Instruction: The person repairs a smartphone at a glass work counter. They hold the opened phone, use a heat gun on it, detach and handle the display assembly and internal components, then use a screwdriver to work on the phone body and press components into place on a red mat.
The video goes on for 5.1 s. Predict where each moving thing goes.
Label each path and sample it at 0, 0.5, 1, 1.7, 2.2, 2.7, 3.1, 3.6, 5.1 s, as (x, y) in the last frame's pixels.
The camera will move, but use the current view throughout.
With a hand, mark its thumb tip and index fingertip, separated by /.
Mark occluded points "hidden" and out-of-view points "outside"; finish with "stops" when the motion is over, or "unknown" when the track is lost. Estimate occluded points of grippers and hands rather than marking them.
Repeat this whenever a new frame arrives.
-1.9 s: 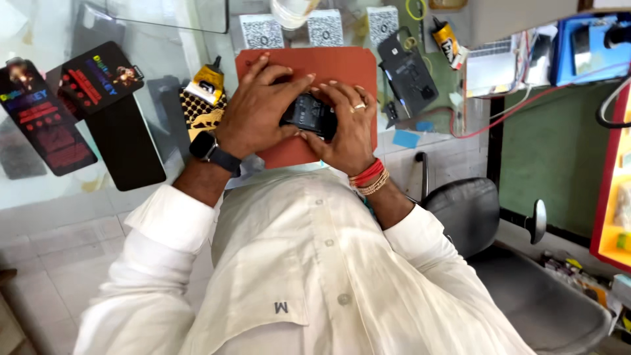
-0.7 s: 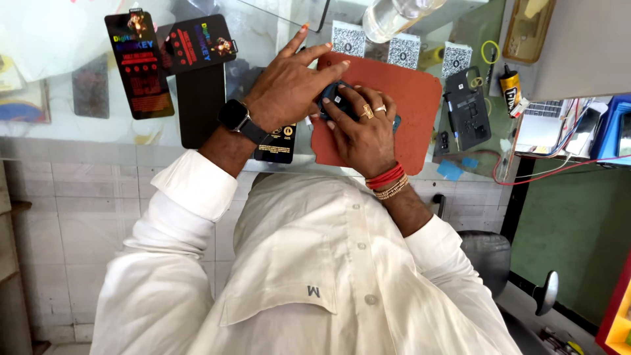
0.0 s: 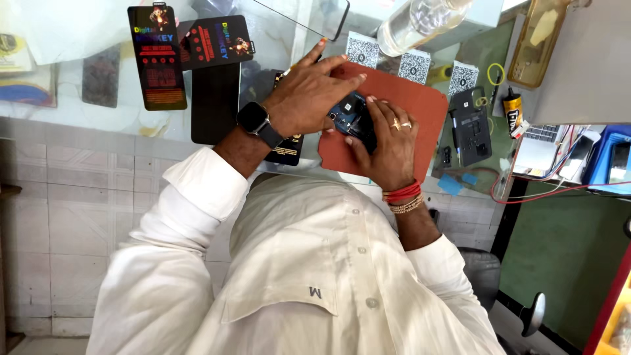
opened blue smartphone: (359, 120) (362, 122) (368, 129) (373, 133) (386, 109) (389, 105) (397, 106) (402, 111) (419, 109)
left hand: (327, 122)/(359, 78) (333, 120)/(373, 82) (348, 121)/(386, 92) (351, 137)/(385, 94) (370, 104)/(373, 95) (374, 98)/(378, 87) (392, 108)/(396, 100) (394, 112)/(397, 106) (401, 116)/(410, 102)
right hand: (346, 139)/(369, 98) (345, 135)/(376, 92) (353, 141)/(388, 96) (358, 155)/(379, 116) (393, 122)/(404, 107) (399, 115)/(405, 104) (403, 112)/(411, 107) (413, 121)/(423, 108) (440, 126)/(459, 110)

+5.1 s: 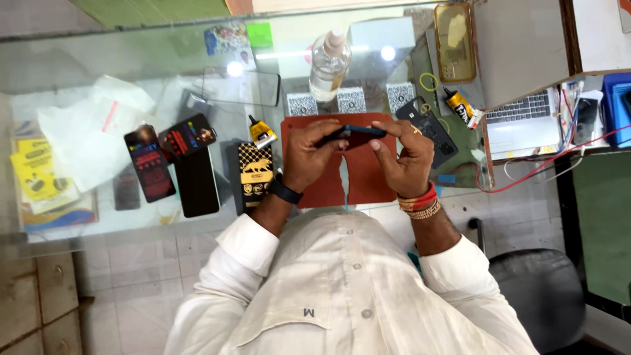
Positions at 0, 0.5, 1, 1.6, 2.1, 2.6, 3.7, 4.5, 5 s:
opened blue smartphone: (351, 132) (351, 136) (330, 127) (347, 144) (354, 150) (358, 141) (353, 153) (344, 163) (350, 161)
left hand: (343, 142)/(345, 129) (345, 143)/(347, 134) (323, 125)/(320, 108) (340, 141)/(341, 136) (342, 145)/(341, 140) (345, 149)/(348, 139) (307, 148)/(297, 128) (348, 206)/(356, 170) (370, 215)/(366, 177)
right hand: (370, 139)/(377, 122) (357, 139)/(361, 128) (348, 140)/(347, 127) (360, 150)/(359, 139) (372, 158)/(375, 151) (380, 155)/(390, 135) (373, 165)/(367, 150) (383, 168)/(382, 165) (409, 145)/(417, 140)

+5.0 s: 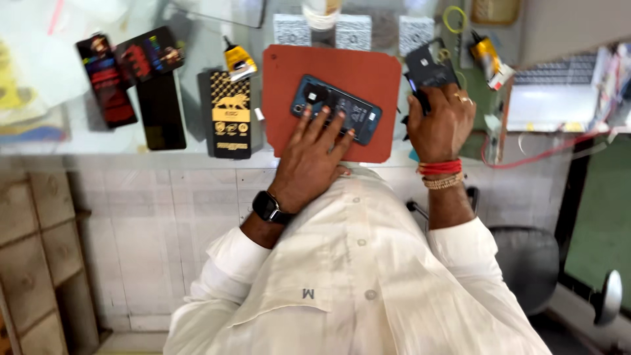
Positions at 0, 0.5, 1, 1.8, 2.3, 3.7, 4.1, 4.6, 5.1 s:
small dark blue screwdriver: (414, 91) (460, 87) (488, 103) (373, 98) (343, 86) (309, 118) (311, 141) (396, 127) (492, 110)
left hand: (348, 175)/(350, 132) (367, 176)/(360, 136) (419, 131)/(431, 102) (297, 135)/(295, 120) (278, 149)/(275, 144) (288, 145)/(288, 137) (281, 139)/(284, 122) (290, 129)/(294, 104) (323, 156)/(311, 113)
right hand: (410, 99)/(421, 94) (464, 77)/(466, 75) (491, 106)/(489, 88) (351, 121)/(354, 105) (324, 101)/(327, 100) (317, 120)/(298, 103) (311, 139)/(294, 104) (341, 127)/(316, 97) (476, 118)/(484, 103)

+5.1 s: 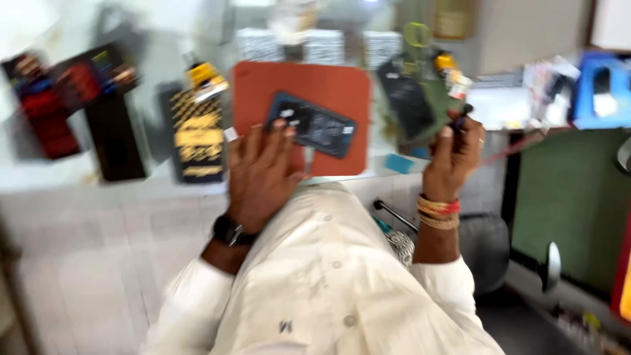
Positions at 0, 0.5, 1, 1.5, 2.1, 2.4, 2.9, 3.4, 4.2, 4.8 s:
black phone back cover: (406, 98) (406, 98) (409, 94) (348, 81) (335, 76) stops
small dark blue screwdriver: (459, 120) hidden hidden hidden (412, 101) (420, 84) (394, 92) (394, 89) (328, 95) (335, 93)
left hand: (303, 173)/(288, 131) (332, 173)/(307, 126) (328, 164)/(289, 122) (292, 173)/(278, 133) (318, 167)/(287, 128) (343, 171)/(340, 126) (330, 169)/(346, 137) (314, 162)/(342, 132) (310, 162)/(295, 128) (320, 160)/(296, 121)
right hand: (445, 128)/(451, 114) (396, 133)/(442, 99) (403, 129)/(454, 93) (363, 114)/(404, 60) (387, 91)/(395, 69) (406, 88)/(415, 79) (384, 98)/(416, 68) (384, 95)/(416, 66) (324, 102)/(347, 63) (328, 98)/(352, 61)

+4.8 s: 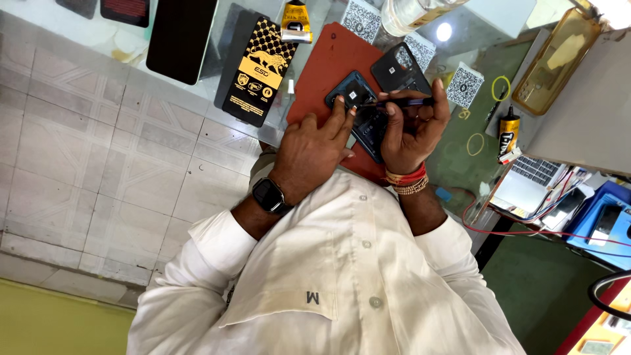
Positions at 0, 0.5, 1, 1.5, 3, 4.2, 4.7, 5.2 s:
small dark blue screwdriver: (402, 103) (403, 103) (405, 103) (403, 102) (398, 101) (423, 115) (423, 156) (412, 156)
left hand: (352, 156)/(351, 110) (352, 153)/(352, 110) (344, 147)/(351, 111) (348, 151)/(350, 111) (351, 154)/(351, 110) (358, 117)/(369, 117) (345, 139)/(352, 136) (346, 138)/(352, 134)
right hand: (392, 104)/(437, 82) (393, 105)/(438, 84) (394, 104)/(440, 82) (392, 102)/(436, 80) (388, 101)/(428, 78) (414, 115)/(475, 93) (404, 155)/(477, 150) (393, 156)/(458, 150)

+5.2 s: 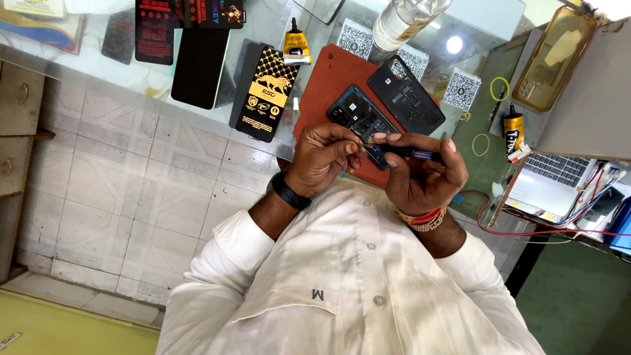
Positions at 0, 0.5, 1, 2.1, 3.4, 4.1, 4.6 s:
small dark blue screwdriver: (406, 152) (408, 152) (420, 127) (376, 116) (374, 104) (371, 108) (357, 107)
left hand: (349, 144)/(355, 141) (353, 149)/(357, 145) (354, 150)/(353, 126) (356, 151)/(356, 133) (337, 129)/(347, 104) (349, 148)/(360, 125) (332, 162)/(341, 145)
right hand: (391, 155)/(446, 141) (391, 155)/(447, 139) (407, 127)/(454, 112) (373, 115)/(389, 98) (377, 104)/(373, 87) (372, 109)/(371, 94) (362, 113)/(359, 94)

